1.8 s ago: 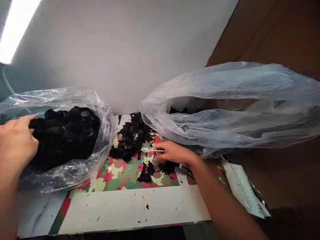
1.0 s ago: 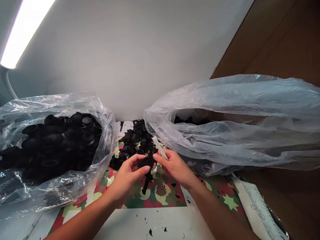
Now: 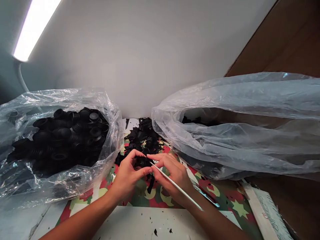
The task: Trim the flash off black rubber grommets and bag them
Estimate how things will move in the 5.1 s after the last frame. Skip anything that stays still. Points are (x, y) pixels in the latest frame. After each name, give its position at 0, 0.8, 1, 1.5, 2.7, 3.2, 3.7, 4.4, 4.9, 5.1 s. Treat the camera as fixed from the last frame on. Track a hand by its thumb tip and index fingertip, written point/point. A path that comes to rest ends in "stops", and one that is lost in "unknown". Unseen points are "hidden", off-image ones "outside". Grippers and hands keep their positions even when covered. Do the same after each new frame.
white-handled trimming tool: (175, 185) (180, 165) (177, 170) (152, 191) (157, 213) (163, 178) (151, 192) (150, 196) (167, 154) (166, 155)
black rubber grommet: (142, 163) (143, 162) (145, 163) (146, 167) (146, 170) (144, 163) (145, 167) (144, 171) (144, 164) (146, 165)
left hand: (153, 166)/(145, 160) (153, 166)/(145, 156) (150, 162)/(146, 158) (150, 174)/(154, 165) (145, 161)/(142, 161) (145, 165)/(146, 159) (148, 167)/(151, 166) (150, 171)/(151, 173) (147, 167)/(147, 162) (149, 169)/(149, 162)
right hand: (155, 166)/(152, 171) (167, 158)/(166, 161) (161, 156)/(155, 156) (148, 168)/(153, 172) (153, 177)/(160, 190) (156, 161)/(151, 164) (154, 165)/(150, 168) (153, 167)/(149, 173) (156, 156)/(156, 162) (153, 159)/(153, 170)

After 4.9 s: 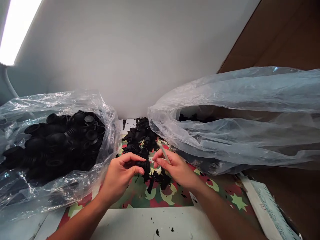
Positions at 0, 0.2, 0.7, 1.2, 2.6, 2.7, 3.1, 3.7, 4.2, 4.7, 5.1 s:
white-handled trimming tool: (165, 154) (163, 155) (163, 163) (155, 180) (192, 167) (190, 175) (150, 192) (162, 180) (159, 226) (161, 190) (167, 167)
black rubber grommet: (142, 166) (144, 166) (145, 157) (142, 167) (139, 168) (140, 169) (141, 175) (139, 172) (131, 163) (139, 171) (139, 174)
left hand: (145, 168)/(145, 163) (148, 170)/(147, 163) (148, 164)/(144, 150) (146, 174)/(145, 151) (150, 172)/(143, 159) (151, 174)/(143, 160) (150, 179)/(151, 171) (151, 177)/(143, 165) (144, 170)/(136, 165) (148, 175)/(142, 169) (152, 179)/(143, 170)
right hand: (154, 157)/(154, 162) (151, 160)/(152, 171) (151, 162)/(155, 170) (154, 164)/(146, 159) (170, 155)/(156, 162) (163, 160)/(154, 171) (148, 174)/(151, 183) (154, 164)/(153, 171) (147, 189)/(156, 204) (150, 171)/(144, 174) (158, 160)/(156, 165)

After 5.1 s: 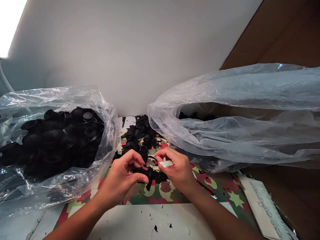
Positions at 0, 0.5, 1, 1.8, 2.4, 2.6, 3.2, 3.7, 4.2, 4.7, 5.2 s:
white-handled trimming tool: (166, 164) (154, 186) (161, 159) (169, 158) (161, 151) (156, 157) (161, 151) (172, 167) (161, 184) (168, 162) (150, 180)
black rubber grommet: (138, 171) (139, 168) (140, 163) (125, 178) (76, 120) hidden hidden hidden hidden hidden hidden
black rubber grommet: hidden hidden hidden hidden (134, 156) (134, 156) (139, 149) (135, 156) (134, 158) (132, 154) (140, 163)
left hand: (151, 176)/(142, 167) (146, 172)/(142, 166) (148, 171)/(144, 160) (130, 177)/(134, 173) (82, 118)/(83, 117) (131, 150)/(134, 147) (139, 152)/(140, 144) (141, 157)/(138, 152) (137, 162)/(138, 150) (142, 161)/(138, 148) (145, 171)/(149, 161)
right hand: (157, 157)/(155, 163) (149, 168)/(147, 173) (155, 160)/(154, 168) (156, 157)/(155, 163) (156, 151)/(157, 162) (150, 161)/(154, 167) (161, 149)/(157, 147) (150, 152)/(147, 152) (143, 164)/(140, 169) (160, 150)/(153, 150) (143, 162)/(150, 170)

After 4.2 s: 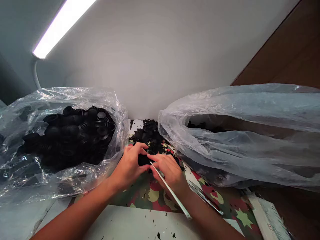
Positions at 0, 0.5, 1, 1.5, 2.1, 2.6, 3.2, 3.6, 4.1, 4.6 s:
white-handled trimming tool: (169, 189) (176, 167) (157, 183) (157, 193) (161, 172) (172, 158) (175, 184) (157, 199) (151, 190) (180, 161)
black rubber grommet: (143, 159) (143, 155) (150, 165) (150, 163) (149, 155) (151, 154) (153, 164) (149, 166) (150, 170) (153, 163)
left hand: (144, 164)/(147, 153) (152, 164)/(148, 150) (153, 174)/(157, 164) (161, 165)/(151, 166) (151, 154)/(147, 147) (155, 160)/(152, 150) (158, 168)/(154, 165) (153, 169)/(155, 172) (150, 174)/(154, 176) (158, 169)/(155, 162)
right hand: (153, 167)/(149, 171) (169, 155)/(162, 153) (151, 164)/(157, 174) (155, 166)/(160, 177) (160, 159)/(165, 172) (168, 153)/(168, 163) (163, 160)/(157, 158) (159, 166)/(153, 167) (163, 165)/(160, 176) (158, 160)/(161, 171)

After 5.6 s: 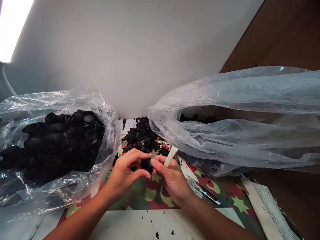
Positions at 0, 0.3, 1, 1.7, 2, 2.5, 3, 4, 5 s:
white-handled trimming tool: (170, 157) (174, 155) (153, 195) (178, 153) (162, 165) (146, 181) (146, 187) (157, 167) (149, 191)
left hand: (154, 171)/(152, 159) (152, 167)/(150, 158) (146, 163)/(147, 167) (152, 171)/(153, 170) (152, 173)/(151, 155) (138, 170)/(151, 164) (139, 169)/(146, 173) (146, 165)/(146, 155) (146, 167)/(148, 167)
right hand: (151, 158)/(155, 171) (153, 159)/(159, 171) (155, 165)/(147, 167) (162, 149)/(163, 149) (151, 160)/(146, 156) (145, 166)/(151, 168) (150, 166)/(150, 175) (155, 159)/(152, 161) (154, 165)/(150, 172)

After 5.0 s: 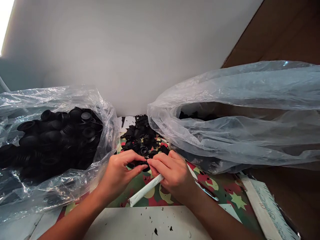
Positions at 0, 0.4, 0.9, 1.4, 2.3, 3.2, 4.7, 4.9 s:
white-handled trimming tool: (147, 189) (165, 149) (165, 150) (161, 146) (172, 154) (175, 179) (178, 165) (178, 165)
black rubber grommet: (139, 164) (139, 161) (90, 140) (82, 117) hidden hidden hidden hidden
black rubber grommet: hidden hidden hidden hidden (147, 156) (143, 160) (139, 157) (139, 156)
left hand: (144, 165)/(146, 165) (141, 163)/(142, 157) (92, 141)/(102, 133) (80, 122)/(87, 121) (153, 164)/(150, 149) (145, 163)/(143, 158) (137, 145)/(143, 145) (151, 159)/(142, 148)
right hand: (153, 162)/(148, 170) (163, 149)/(164, 154) (164, 154)/(161, 157) (160, 152)/(159, 157) (168, 144)/(158, 148) (155, 161)/(152, 165) (154, 156)/(152, 161) (155, 155)/(154, 161)

